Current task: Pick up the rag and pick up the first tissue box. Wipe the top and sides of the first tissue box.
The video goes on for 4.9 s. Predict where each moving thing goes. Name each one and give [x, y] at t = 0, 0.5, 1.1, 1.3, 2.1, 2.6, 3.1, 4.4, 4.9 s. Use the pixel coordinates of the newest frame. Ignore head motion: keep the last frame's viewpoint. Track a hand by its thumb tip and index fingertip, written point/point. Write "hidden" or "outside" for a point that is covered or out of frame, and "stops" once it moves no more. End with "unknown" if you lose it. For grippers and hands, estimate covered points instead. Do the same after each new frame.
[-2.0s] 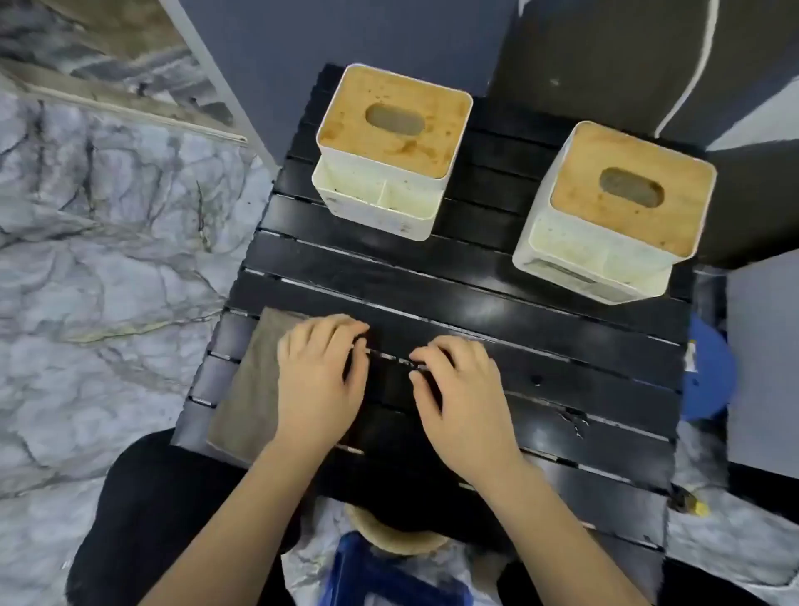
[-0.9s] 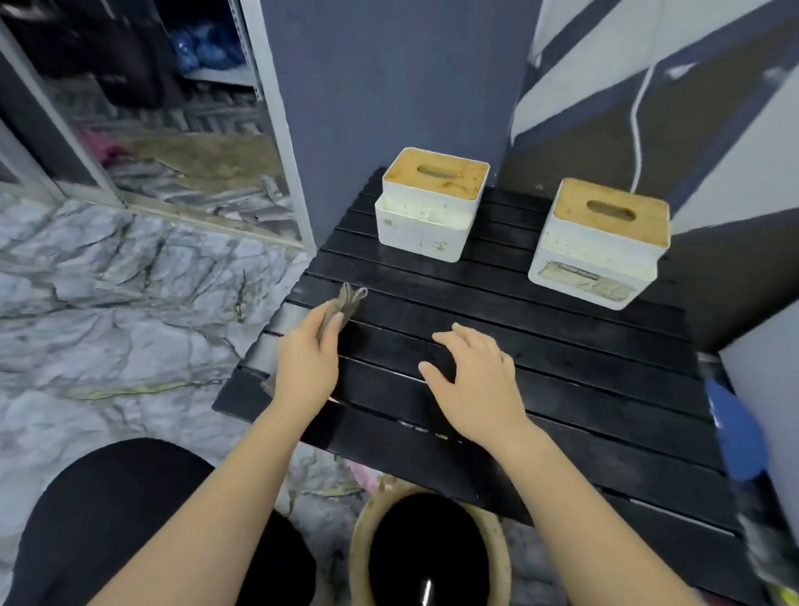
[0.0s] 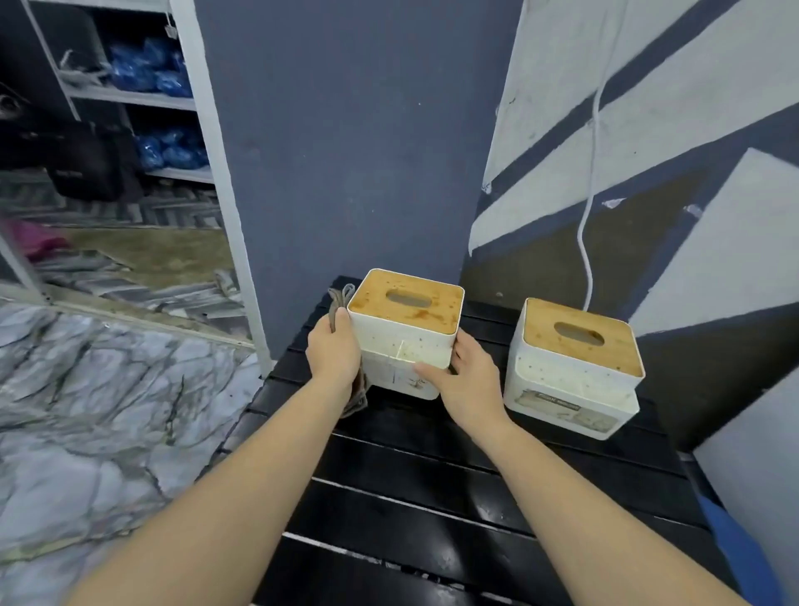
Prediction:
grey-brown rag: [343, 337] [377, 526] [400, 530] [486, 529] [551, 585] outside [461, 589] [569, 472] outside
white tissue box with wooden lid: [403, 332] [481, 502] outside outside [480, 564] [508, 579] [507, 590] [516, 570] outside
left hand: [335, 310]/[346, 319] [366, 480]/[397, 492] [371, 485]/[397, 525] [514, 491]/[474, 412] outside/[598, 524] outside/[552, 605] [435, 563]/[451, 508] [525, 440]/[537, 383] outside/[698, 575]
right hand: [413, 366]/[434, 325] outside/[553, 530] outside/[626, 562] outside/[598, 495] outside/[577, 494] outside/[584, 496] outside/[581, 497] [545, 503]/[572, 463] outside

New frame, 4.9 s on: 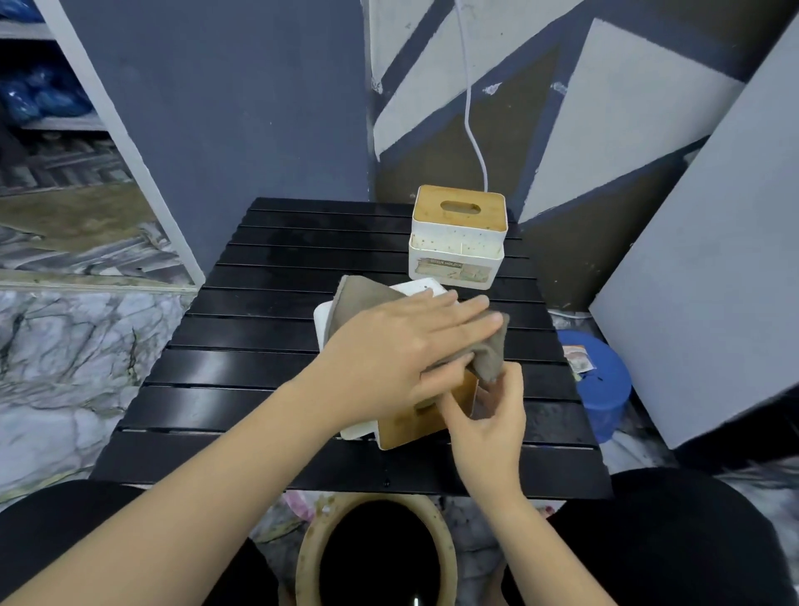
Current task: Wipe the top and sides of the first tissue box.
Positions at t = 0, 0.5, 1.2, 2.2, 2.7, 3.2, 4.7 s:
grey-brown rag: [412, 325] [406, 338] [370, 300] [377, 342] [334, 311] [330, 308] [367, 289]
white tissue box with wooden lid: [402, 369] [389, 351] [405, 363] [391, 364] [394, 361] [385, 362] [398, 374]
left hand: [461, 352]/[485, 317] [478, 367]/[499, 329] [430, 279]/[430, 255] [458, 325]/[443, 287] [334, 302]/[317, 270] [305, 303]/[307, 276] [353, 276]/[356, 264]
right hand: [435, 384]/[465, 373] [431, 362]/[436, 302] [412, 399]/[438, 307] [416, 393]/[441, 305] [408, 408]/[427, 297] [336, 411]/[352, 309] [398, 428]/[455, 339]

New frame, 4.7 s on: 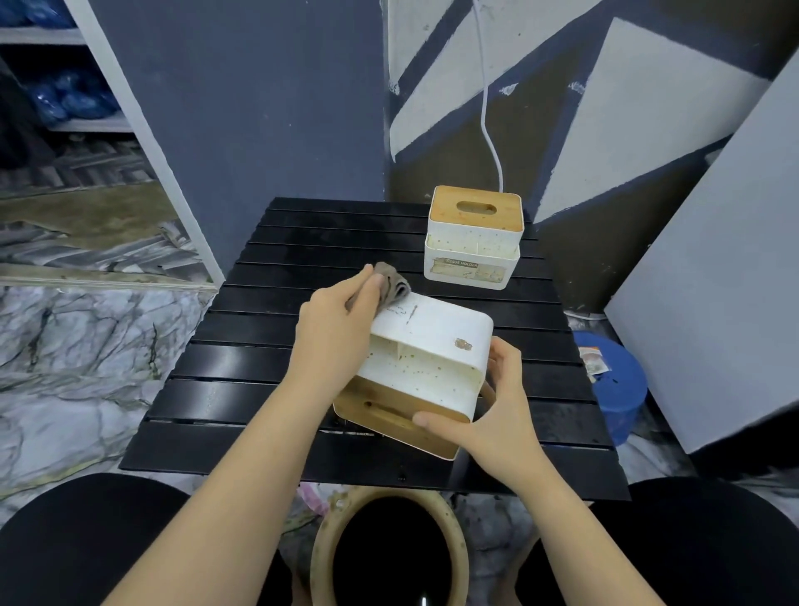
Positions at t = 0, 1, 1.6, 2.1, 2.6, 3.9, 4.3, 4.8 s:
grey-brown rag: [386, 287] [465, 307] [433, 330] [436, 305] [452, 286] [420, 324] [428, 334] [410, 315]
left hand: [374, 275]/[376, 264] [493, 291]/[486, 287] [487, 331]/[389, 310] [475, 313]/[419, 275] [442, 270]/[442, 284] [422, 293]/[406, 264] [430, 299]/[449, 277] [445, 334]/[442, 305]
right hand: [415, 424]/[472, 338] [417, 424]/[470, 341] [428, 387]/[474, 343] [423, 418]/[471, 344] [417, 426]/[469, 341] [408, 413]/[471, 305] stops

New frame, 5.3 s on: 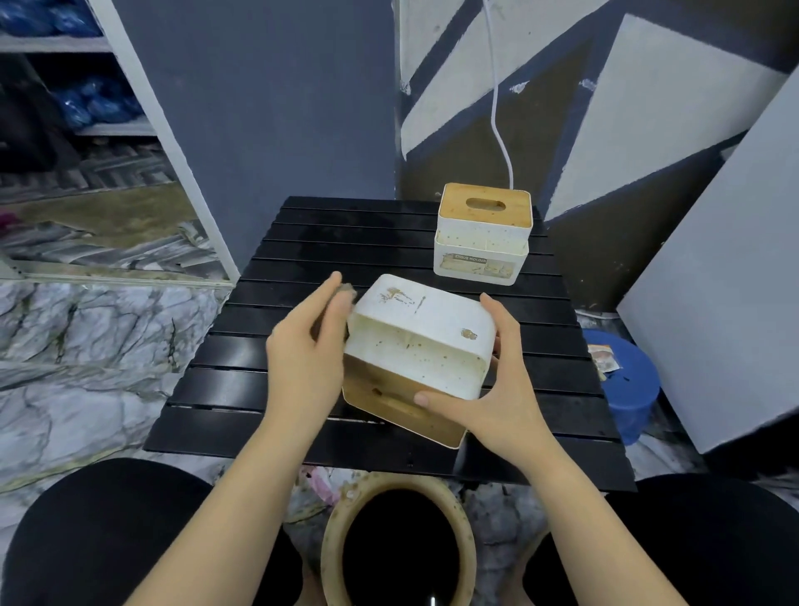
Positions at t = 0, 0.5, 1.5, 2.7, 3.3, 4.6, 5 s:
grey-brown rag: [345, 297] [377, 356] [380, 343] [386, 340] [393, 366] [438, 355] [440, 364]
white tissue box with wooden lid: [417, 357] [420, 355] [420, 356] [420, 353] [422, 356] [420, 338] [422, 339]
left hand: [342, 294]/[338, 269] [396, 372]/[375, 349] [368, 331]/[372, 332] [381, 350]/[390, 329] [385, 393]/[390, 376] [500, 371]/[463, 343] [457, 390]/[461, 361]
right hand: [417, 401]/[478, 297] [418, 402]/[476, 300] [416, 402]/[473, 304] [417, 402]/[475, 305] [411, 411]/[487, 297] [438, 367]/[478, 317] [430, 377]/[485, 311]

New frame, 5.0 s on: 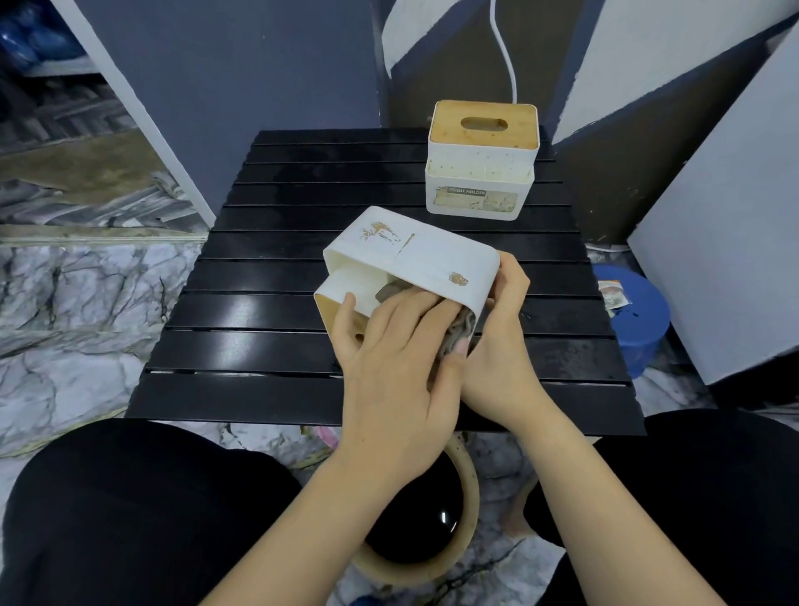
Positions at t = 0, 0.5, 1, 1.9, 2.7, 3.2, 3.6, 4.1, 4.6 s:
grey-brown rag: [431, 315] [433, 320] [443, 323] [428, 323] [334, 306] [462, 348] [357, 316] [279, 316] [238, 249]
white tissue box with wooden lid: [409, 287] [410, 286] [407, 292] [405, 293] [408, 307] [408, 300] [412, 309] [390, 312] [379, 283]
left hand: [451, 343]/[455, 310] [498, 355]/[442, 291] [461, 333]/[460, 306] [457, 325]/[425, 331] [309, 330]/[332, 301] [440, 385]/[459, 348] [341, 349]/[353, 300] [308, 319]/[303, 300] [265, 266]/[245, 232]
right hand: [421, 330]/[482, 251] [423, 348]/[463, 275] [421, 337]/[480, 258] [418, 334]/[476, 262] [408, 372]/[473, 259] [434, 359]/[457, 299] [413, 376]/[475, 261] [362, 318]/[425, 215] [350, 273]/[397, 185]

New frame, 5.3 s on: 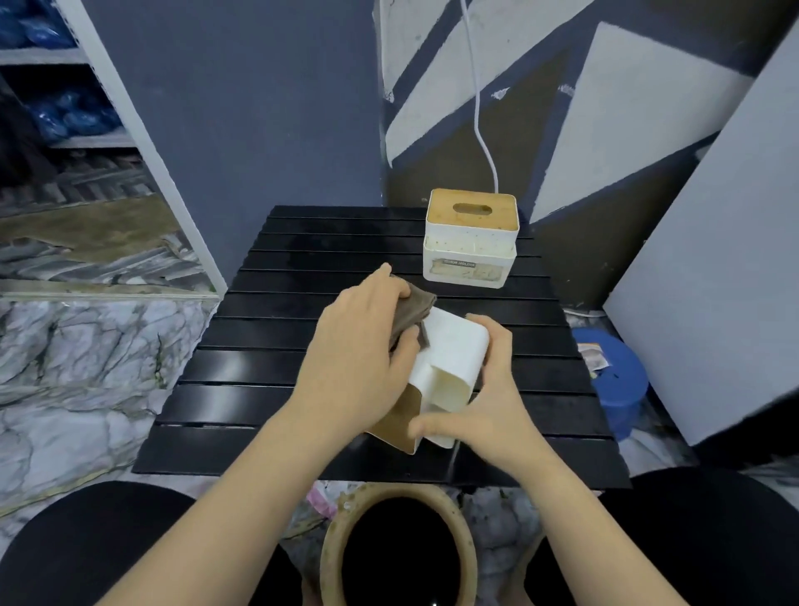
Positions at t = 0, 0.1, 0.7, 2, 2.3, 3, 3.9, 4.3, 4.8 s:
grey-brown rag: [409, 312] [411, 307] [416, 346] [388, 302] [451, 315] [368, 316] [341, 294] [470, 343] [440, 313]
white tissue box with wooden lid: [422, 370] [427, 369] [418, 361] [412, 368] [399, 361] [411, 368] [390, 338] [393, 348] [417, 359]
left hand: [413, 332]/[409, 298] [436, 321]/[411, 279] [421, 352]/[431, 335] [400, 302]/[403, 267] [459, 329]/[451, 319] [378, 310]/[376, 279] [333, 277]/[336, 254] [479, 340]/[482, 307] [449, 313]/[457, 282]
right hand: [402, 434]/[459, 323] [391, 431]/[462, 320] [401, 416]/[463, 339] [398, 417]/[460, 337] [407, 401]/[461, 334] [397, 418]/[458, 336] [345, 366]/[385, 277] [415, 403]/[468, 328] [423, 422]/[478, 342]

